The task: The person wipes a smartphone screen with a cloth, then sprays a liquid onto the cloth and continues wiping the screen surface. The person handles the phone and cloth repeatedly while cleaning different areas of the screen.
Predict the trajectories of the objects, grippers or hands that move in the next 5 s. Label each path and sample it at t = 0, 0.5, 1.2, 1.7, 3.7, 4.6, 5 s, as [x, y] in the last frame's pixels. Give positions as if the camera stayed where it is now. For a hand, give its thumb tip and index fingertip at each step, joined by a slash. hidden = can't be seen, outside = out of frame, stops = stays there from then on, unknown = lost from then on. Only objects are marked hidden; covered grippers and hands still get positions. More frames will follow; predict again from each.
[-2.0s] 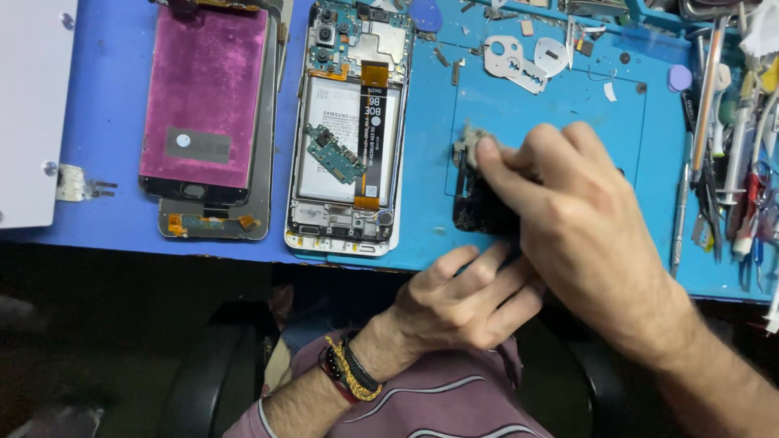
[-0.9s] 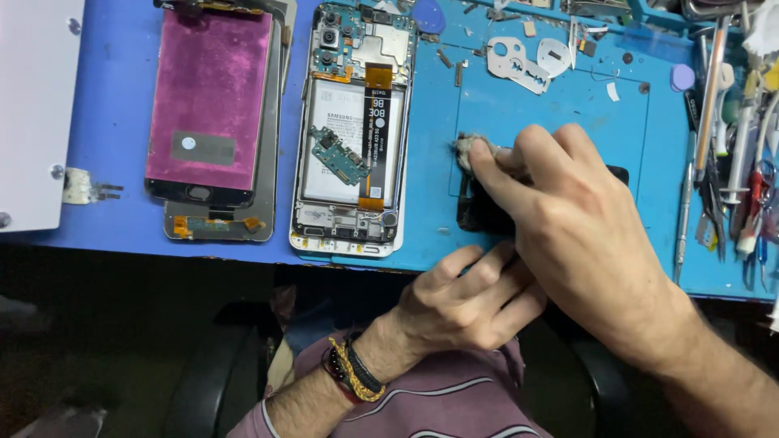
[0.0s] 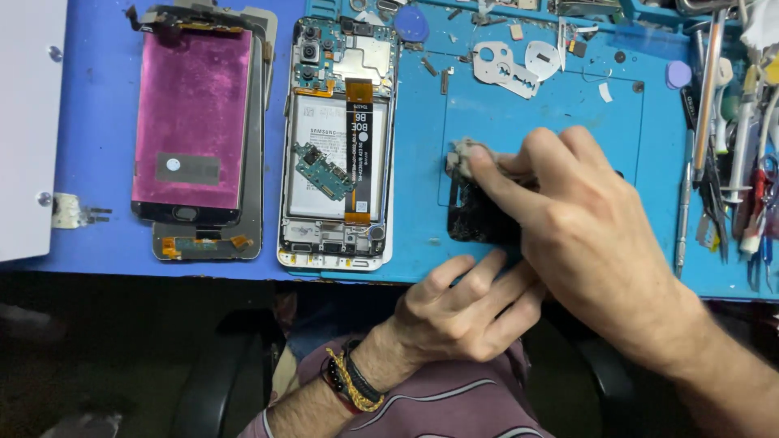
crumpled grey cloth: [464, 158] [461, 153] [497, 195] [527, 190] [499, 163] [500, 153] [504, 146]
left hand: [535, 287]/[540, 273] [537, 285]/[541, 272] [534, 283]/[538, 275] [535, 277]/[534, 279] [515, 262]/[528, 258] [523, 262]/[528, 263] [526, 260]/[532, 259]
right hand: [530, 202]/[474, 151] [528, 195]/[471, 143] [552, 247]/[499, 183] [528, 219]/[546, 214] [520, 231]/[495, 172] [510, 220]/[486, 154] [514, 213]/[491, 149]

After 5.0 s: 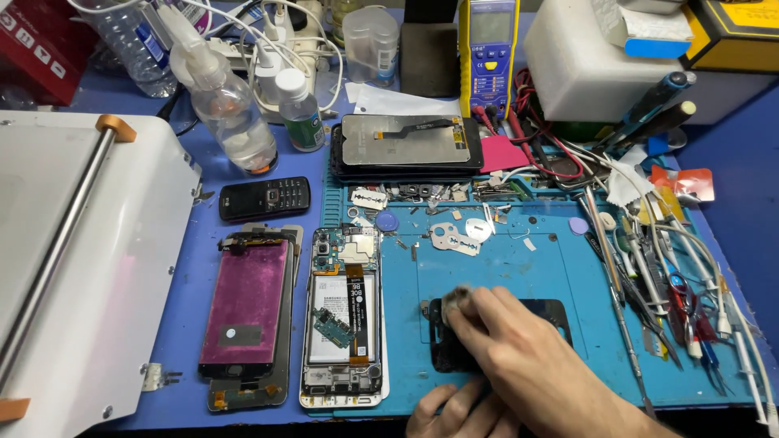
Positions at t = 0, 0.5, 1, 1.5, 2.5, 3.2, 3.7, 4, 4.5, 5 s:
crumpled grey cloth: [455, 303] [451, 292] [450, 296] [448, 334] [451, 299] [456, 349] [452, 325] [457, 341] [496, 351] [490, 349]
right hand: [477, 351]/[447, 307] [474, 341]/[440, 297] [468, 341]/[435, 305] [472, 372]/[441, 354] [469, 330]/[443, 310] [481, 394]/[452, 375] [476, 359]/[448, 345] [481, 381]/[449, 360] [537, 379]/[496, 365] [531, 376]/[490, 362]

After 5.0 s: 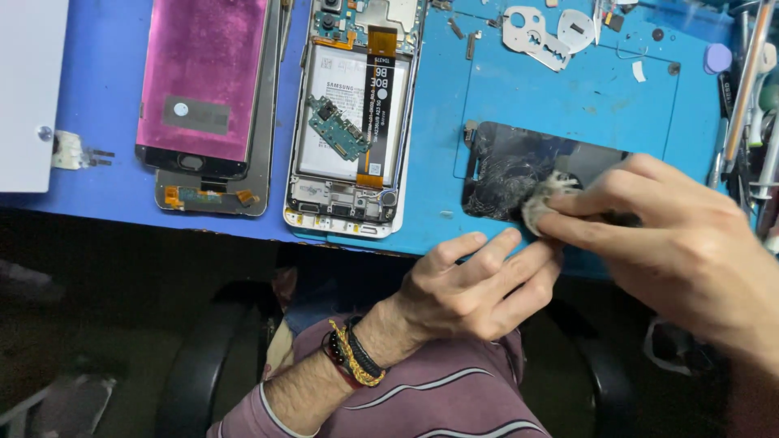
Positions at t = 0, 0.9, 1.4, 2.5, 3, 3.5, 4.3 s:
crumpled grey cloth: [547, 201] [489, 191] [533, 190] [572, 168] [569, 197] [552, 218] [596, 234]
left hand: [545, 258]/[554, 257] [535, 260]/[543, 267] [541, 252]/[556, 254] [549, 259]/[556, 257] [544, 264]/[558, 260] [542, 263]/[556, 262] [528, 249]/[532, 263]
right hand: [590, 240]/[543, 215] [509, 242]/[472, 206] [567, 233]/[521, 211] [589, 205]/[560, 189] [590, 237]/[552, 215] [581, 258]/[543, 238] [618, 275]/[585, 251]

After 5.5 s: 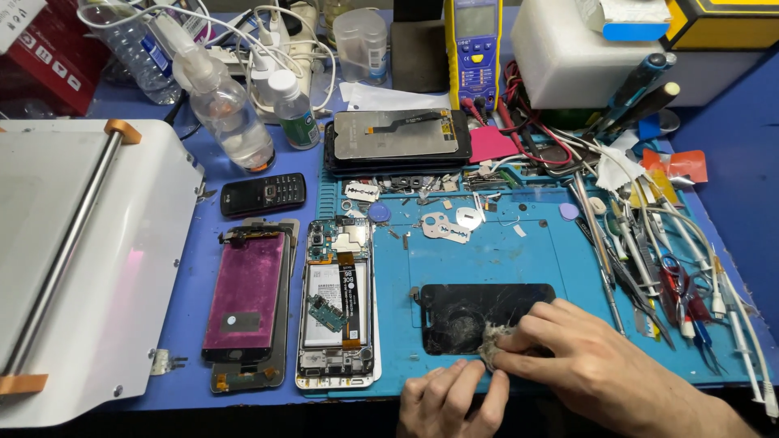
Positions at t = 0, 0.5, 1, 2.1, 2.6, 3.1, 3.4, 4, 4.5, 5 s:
crumpled grey cloth: [493, 346] [486, 343] [508, 345] [548, 330] [510, 341] [490, 333] [578, 327] [572, 314] [581, 304] [515, 307]
cracked black smartphone screen: [491, 319] [491, 319] [491, 319] [526, 325] stops
left hand: [494, 364]/[503, 370] [493, 365]/[507, 373] [492, 366]/[501, 375] [493, 367]/[497, 378] [497, 375]/[508, 364] [498, 377]/[510, 370] [499, 377]/[513, 366] stops
right hand: [527, 380]/[494, 364] [520, 381]/[487, 363] [540, 379]/[505, 360] [585, 369]/[545, 349] [545, 376]/[509, 357] [515, 365]/[488, 344] [608, 361]/[570, 336] [596, 338]/[567, 320] [616, 327]/[574, 305] [536, 327]/[509, 313]

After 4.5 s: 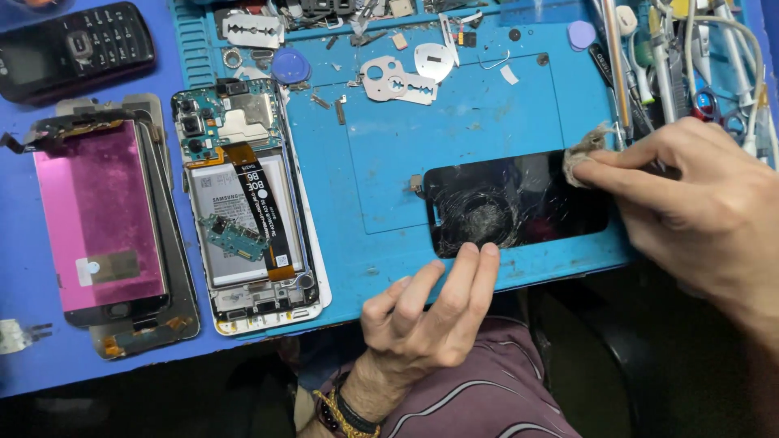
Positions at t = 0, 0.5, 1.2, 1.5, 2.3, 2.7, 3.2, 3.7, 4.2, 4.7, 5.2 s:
crumpled grey cloth: [584, 158] [495, 173] [496, 181] [476, 165] [446, 161] [520, 158] [484, 163] [470, 180] [456, 153] [507, 189] [457, 154]
left hand: [478, 254]/[493, 247] [475, 257]/[491, 246] [476, 260]/[492, 249] [476, 260]/[491, 248] [477, 261]/[494, 246] [481, 263]/[498, 250] [474, 263]/[495, 248] [471, 262]/[492, 246] [473, 269]/[493, 249] [468, 252]/[486, 236] [467, 254]/[483, 238]
right hand: [623, 186]/[577, 162] [521, 197]/[487, 183] [519, 214]/[488, 193] [509, 196]/[477, 175] [475, 191]/[441, 170] [546, 181]/[514, 168] [503, 217]/[472, 176] [489, 228]/[462, 187] [474, 204]/[450, 163] [541, 230]/[502, 200] [476, 186]/[448, 162]

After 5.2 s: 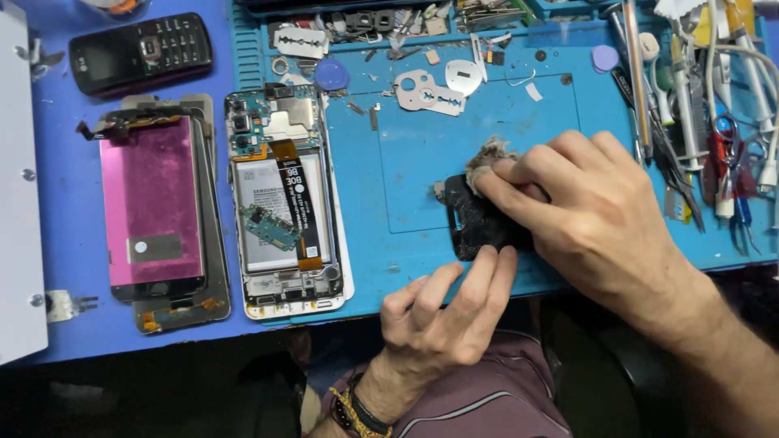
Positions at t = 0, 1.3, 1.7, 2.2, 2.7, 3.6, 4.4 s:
crumpled grey cloth: [488, 164] [517, 181] [488, 163] [483, 162] [484, 159] [501, 183] [599, 172]
right hand: [505, 196]/[479, 171] [542, 216]/[510, 183] [499, 192]/[479, 163] [498, 180]/[479, 157] [502, 182]/[477, 154] [513, 221]/[488, 186] [620, 210]/[586, 183]

